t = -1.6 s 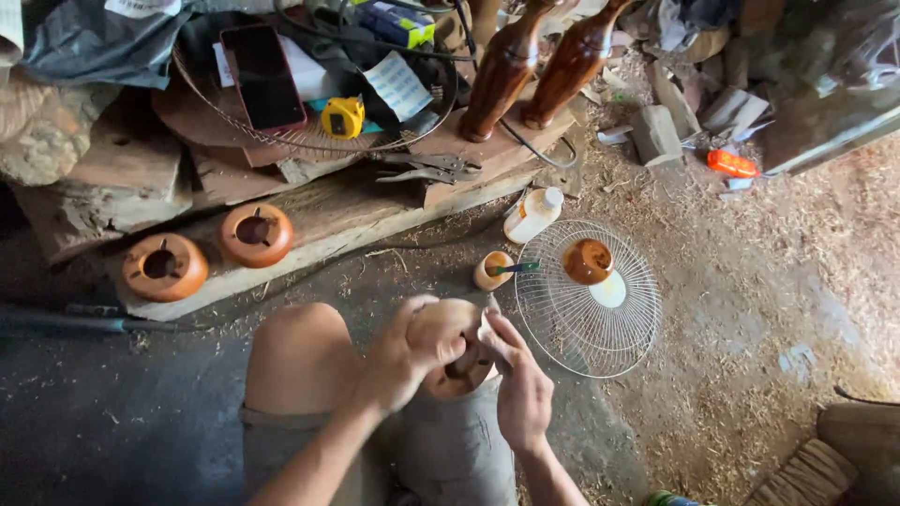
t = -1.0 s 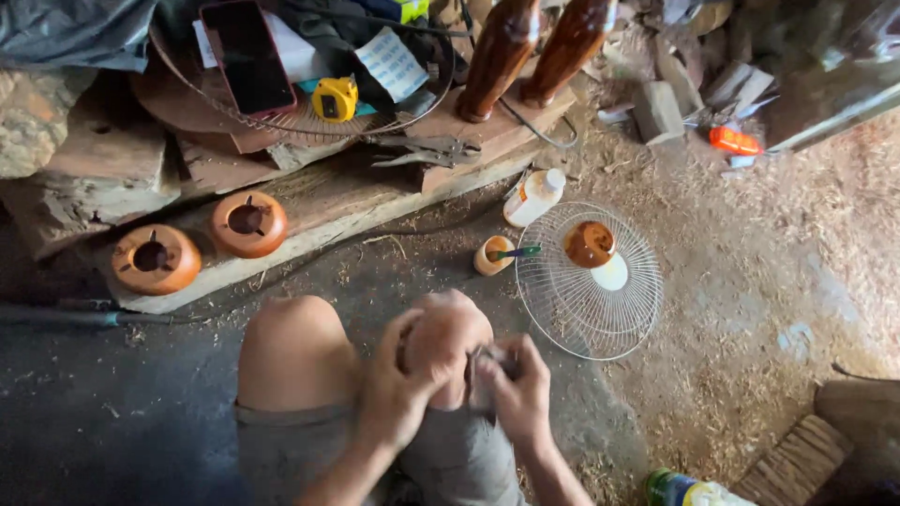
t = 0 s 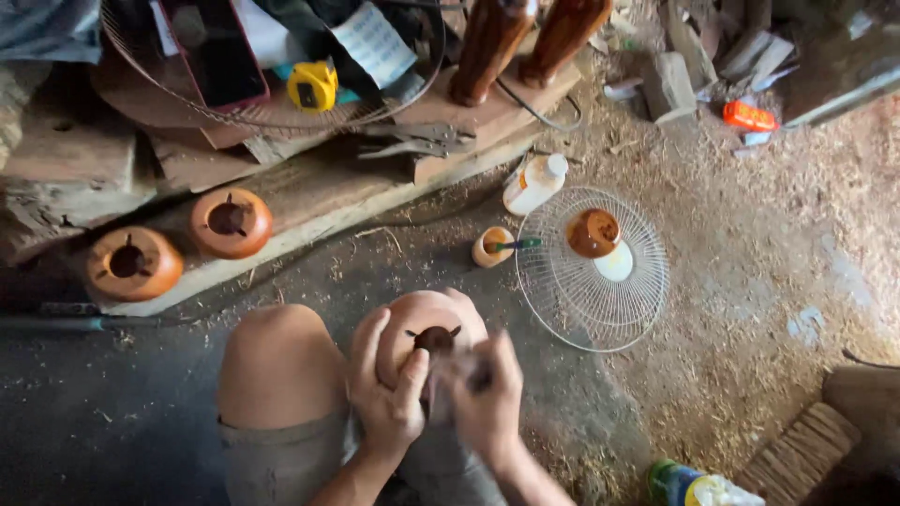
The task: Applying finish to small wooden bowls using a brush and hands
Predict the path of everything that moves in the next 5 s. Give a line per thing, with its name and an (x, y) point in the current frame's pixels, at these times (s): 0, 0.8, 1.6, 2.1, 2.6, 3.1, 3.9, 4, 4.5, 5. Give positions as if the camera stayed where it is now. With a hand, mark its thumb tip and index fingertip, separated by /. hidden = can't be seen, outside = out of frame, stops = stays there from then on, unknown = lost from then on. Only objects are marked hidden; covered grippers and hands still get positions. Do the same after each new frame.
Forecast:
unfinished round wooden bowl with notches: (426, 342) (425, 345) (420, 360) (436, 357) (436, 352) (440, 359) (436, 368) (433, 355) (447, 362) (444, 357)
folded piece of sandpaper: (453, 379) (450, 385) (454, 399) (487, 357) (504, 339) (495, 352) (485, 372) (467, 393) (492, 371) (494, 339)
left hand: (422, 359)/(389, 317) (415, 361)/(386, 320) (407, 368)/(376, 332) (430, 353)/(412, 311) (430, 345)/(416, 304) (434, 347)/(422, 306) (438, 357)/(423, 311) (435, 353)/(426, 310) (450, 350)/(443, 304) (448, 339)/(447, 298)
right hand: (474, 345)/(480, 353) (466, 362)/(483, 369) (469, 373)/(483, 385) (476, 347)/(507, 368) (494, 339)/(507, 358) (476, 342)/(502, 316) (498, 351)/(501, 375) (480, 365)/(496, 388) (480, 348)/(501, 358) (479, 328)/(508, 335)

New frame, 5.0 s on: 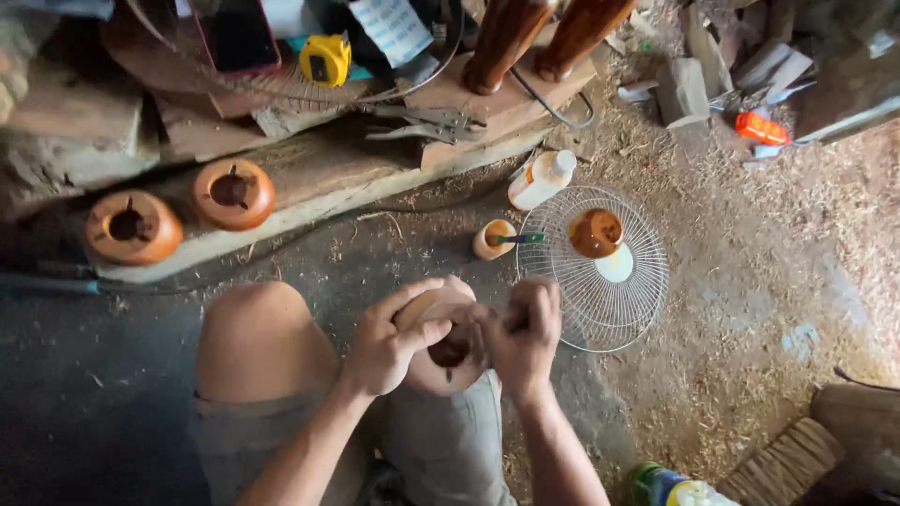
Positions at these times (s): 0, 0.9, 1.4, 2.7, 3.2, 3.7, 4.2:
unfinished round wooden bowl with notches: (440, 342) (433, 332) (424, 356) (349, 338) (346, 348) (355, 346) (367, 368)
folded piece of sandpaper: (491, 326) (471, 342) (461, 364) (413, 316) (407, 302) (388, 319) (403, 359)
left hand: (445, 324)/(446, 283) (464, 370)/(443, 293) (454, 394)/(436, 318) (353, 391)/(350, 280) (367, 426)/(315, 295) (354, 377)/(357, 281) (372, 405)/(368, 305)
right hand: (477, 315)/(505, 323) (466, 351)/(480, 354) (453, 364)/(479, 376) (406, 324)/(397, 282) (398, 334)/(382, 289) (383, 321)/(382, 294) (397, 335)/(390, 312)

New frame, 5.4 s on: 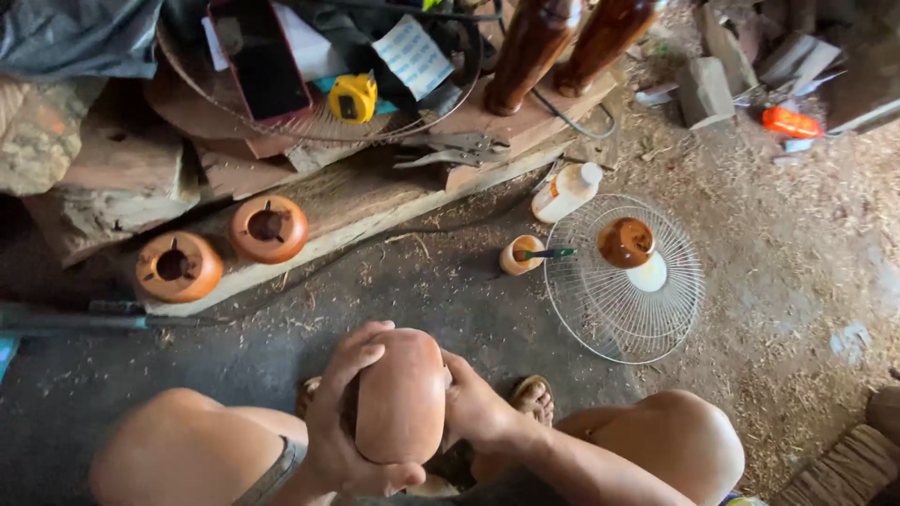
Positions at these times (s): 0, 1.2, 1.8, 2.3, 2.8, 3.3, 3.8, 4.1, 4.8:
unfinished round wooden bowl with notches: (399, 398) (464, 362) (454, 350) (463, 354) (458, 344) (470, 366) (468, 361) (472, 364) (472, 368)
folded piece of sandpaper: (447, 378) (504, 364) (488, 353) (514, 342) (483, 405) (516, 385) (516, 342) (516, 340) (486, 416)
left hand: (414, 474)/(378, 347) (479, 344)/(463, 306) (449, 329)/(441, 298) (454, 333)/(446, 301) (447, 325)/(439, 298) (455, 364)/(467, 314) (449, 361)/(447, 307) (470, 347)/(509, 309) (449, 362)/(481, 320)
right hand: (427, 360)/(407, 335) (493, 357)/(526, 384) (483, 341)/(520, 375) (502, 334)/(532, 360) (493, 381)/(513, 402) (499, 358)/(532, 385) (497, 338)/(530, 362) (500, 336)/(529, 357) (482, 381)/(511, 405)

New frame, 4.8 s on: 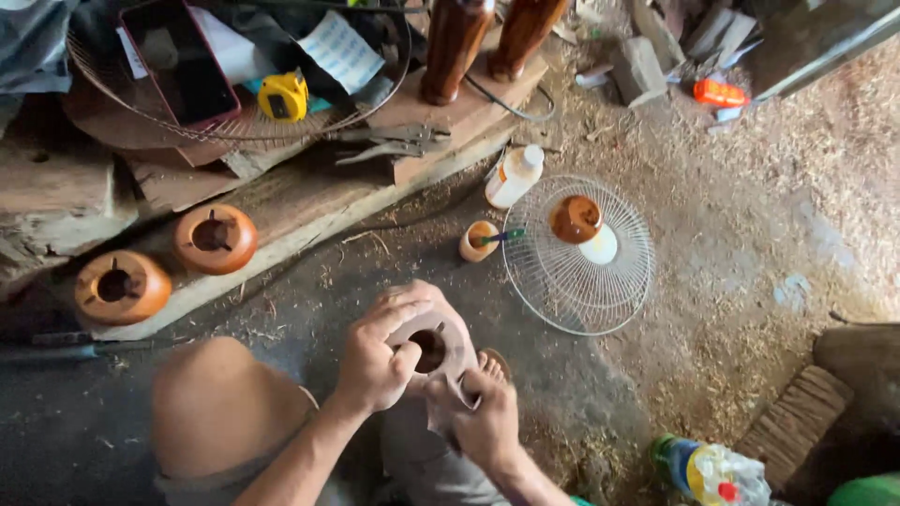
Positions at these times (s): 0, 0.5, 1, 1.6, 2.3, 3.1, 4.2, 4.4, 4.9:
unfinished round wooden bowl with notches: (426, 349) (423, 349) (432, 334) (434, 342) (417, 347) (399, 341) (392, 298) (389, 298) (368, 317)
folded piece of sandpaper: (447, 396) (462, 338) (461, 372) (469, 299) (424, 273) (421, 300) (413, 266) (397, 322) (342, 268)
left hand: (403, 345)/(431, 302) (408, 346)/(414, 299) (408, 334)/(428, 287) (409, 343)/(419, 291) (393, 332)/(408, 290) (386, 324)/(403, 289) (367, 302)/(374, 258) (364, 304)/(366, 260) (357, 295)/(360, 277)
right hand: (441, 363)/(471, 383) (448, 332)/(485, 339) (454, 342)/(481, 371) (452, 280)/(484, 237) (422, 289)/(412, 260) (425, 336)/(414, 302) (435, 291)/(421, 285) (386, 355)/(368, 342) (367, 282)/(323, 286)

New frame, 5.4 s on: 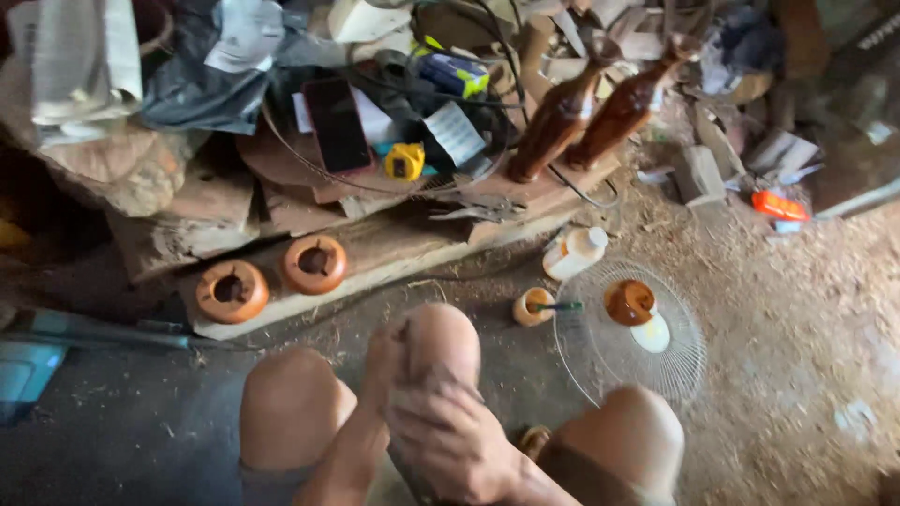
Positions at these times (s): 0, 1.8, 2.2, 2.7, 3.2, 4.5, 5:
unfinished round wooden bowl with notches: (437, 351) (419, 370) (409, 369) (389, 370) (399, 365) (374, 315) (394, 315)
folded piece of sandpaper: (433, 394) (422, 397) (395, 371) (367, 321) (374, 359) (392, 326) (388, 338)
left hand: (416, 338)/(427, 334) (394, 355)/(411, 340) (412, 364)/(408, 349) (405, 361)/(418, 344) (405, 361)/(411, 345) (325, 311)/(366, 295) (351, 315)/(354, 300)
right hand: (436, 400)/(435, 402) (417, 448)/(400, 427) (402, 420)/(384, 395) (382, 366)/(355, 363) (354, 428)/(343, 419) (403, 364)/(376, 324) (402, 363)/(384, 342)

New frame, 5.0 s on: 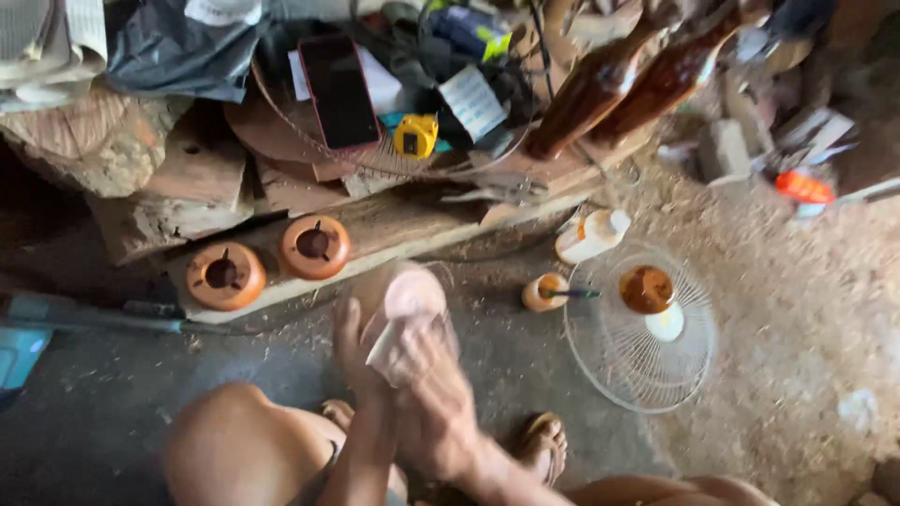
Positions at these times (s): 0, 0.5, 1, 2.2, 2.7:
unfinished round wooden bowl with notches: (402, 309) (402, 325) (404, 317) (420, 326) (415, 328)
folded piece of sandpaper: (401, 347) (411, 335) (425, 331) (418, 322) (433, 344)
left hand: (355, 309)/(358, 291) (376, 311)/(375, 301) (379, 316)/(373, 298) (353, 327)/(395, 325) (347, 333)/(385, 322)
right hand: (417, 379)/(396, 351) (415, 354)/(420, 342) (442, 355)/(429, 323) (405, 375)/(388, 359) (439, 392)/(423, 354)

